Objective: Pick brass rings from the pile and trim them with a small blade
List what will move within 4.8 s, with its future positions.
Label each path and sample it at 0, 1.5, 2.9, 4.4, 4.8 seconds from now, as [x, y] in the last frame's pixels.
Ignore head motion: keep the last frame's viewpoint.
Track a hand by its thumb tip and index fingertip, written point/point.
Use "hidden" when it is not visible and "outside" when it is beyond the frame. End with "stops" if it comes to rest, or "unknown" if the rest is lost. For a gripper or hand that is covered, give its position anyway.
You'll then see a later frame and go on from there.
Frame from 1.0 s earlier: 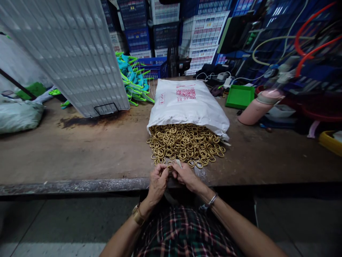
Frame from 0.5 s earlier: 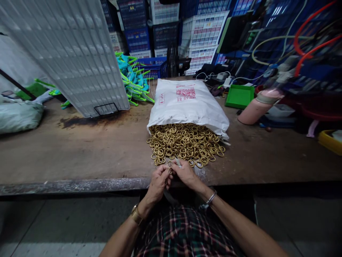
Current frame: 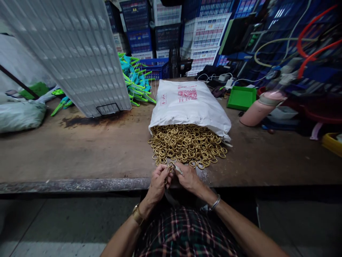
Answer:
small blade with white handle: [178, 170] [157, 160] [178, 167] [187, 173] [187, 174]
handful of brass rings: [171, 168] [151, 180] [169, 171] [177, 185] [173, 188]
left hand: [169, 167]/[169, 171] [153, 169]/[152, 173] [169, 170]/[170, 176] [178, 179]/[179, 186] [177, 179]/[179, 183]
right hand: [176, 169]/[174, 172] [161, 163]/[159, 159] [171, 168]/[171, 170] [180, 173]/[178, 179] [180, 173]/[179, 180]

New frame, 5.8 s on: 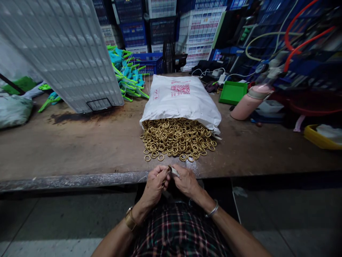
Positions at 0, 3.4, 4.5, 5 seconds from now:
small blade with white handle: [174, 171] hidden hidden [187, 158]
handful of brass rings: [166, 176] hidden hidden [173, 163]

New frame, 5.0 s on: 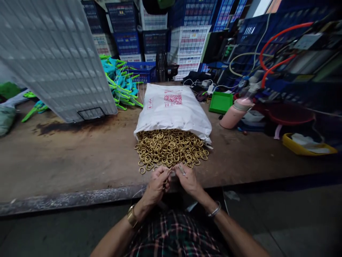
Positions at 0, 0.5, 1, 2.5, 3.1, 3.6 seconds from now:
small blade with white handle: [182, 170] [174, 174] [173, 176] [179, 171] [175, 171] [171, 176]
right hand: [175, 168]/[174, 174] [179, 178]/[172, 175] [177, 182]/[170, 178] [171, 170]/[172, 173] [170, 170]/[172, 176] [173, 180]/[169, 179]

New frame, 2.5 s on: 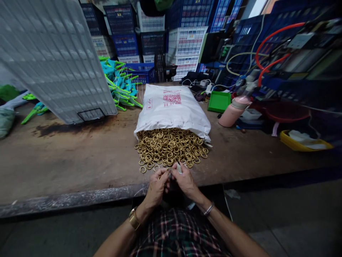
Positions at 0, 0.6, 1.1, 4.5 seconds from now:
small blade with white handle: [179, 168] [176, 169] [172, 174] [181, 171]
right hand: [172, 168]/[173, 171] [170, 168]/[172, 174] [174, 178]/[169, 177] [189, 174]/[181, 167]

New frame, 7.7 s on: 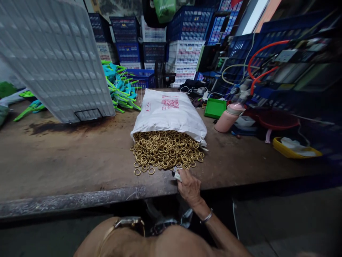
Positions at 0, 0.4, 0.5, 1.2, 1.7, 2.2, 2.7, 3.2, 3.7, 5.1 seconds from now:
small blade with white handle: [177, 176] [177, 175] [177, 175] [179, 174] [188, 172] [187, 170] [182, 172] [181, 174] [179, 174] [177, 174]
brass ring: hidden hidden hidden hidden [179, 174] [177, 175] [176, 175] [173, 178] [172, 176] [170, 174]
right hand: [182, 178]/[178, 174] [182, 178]/[178, 173] [182, 177]/[178, 172] [185, 177]/[181, 173] [183, 171]/[182, 174] [178, 171]/[180, 175] [175, 170]/[177, 177] [173, 173]/[175, 178] [172, 172]/[175, 179] [171, 172]/[173, 178]

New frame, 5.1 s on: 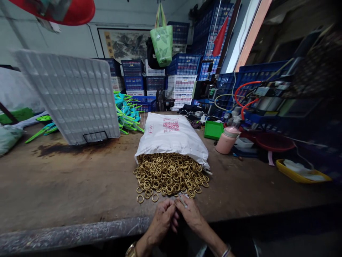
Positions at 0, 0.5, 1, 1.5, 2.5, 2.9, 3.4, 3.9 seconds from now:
small blade with white handle: [183, 202] [181, 201] [180, 202] [177, 211] [155, 204] [153, 202] [160, 202] [172, 199]
brass ring: [175, 201] [173, 203] [173, 205] [172, 210] [153, 224] [144, 227] hidden hidden
left hand: [178, 203]/[177, 211] [175, 204]/[175, 212] [174, 206]/[174, 211] [173, 206]/[173, 209] [153, 218]/[156, 224] [146, 214]/[148, 223] [147, 211]/[149, 214] [159, 208]/[159, 202]
right hand: [175, 199]/[178, 207] [174, 199]/[176, 208] [176, 198]/[177, 207] [182, 216]/[176, 212] [158, 207]/[155, 194] [159, 205]/[155, 197] [161, 206]/[162, 199] [166, 201]/[168, 204]

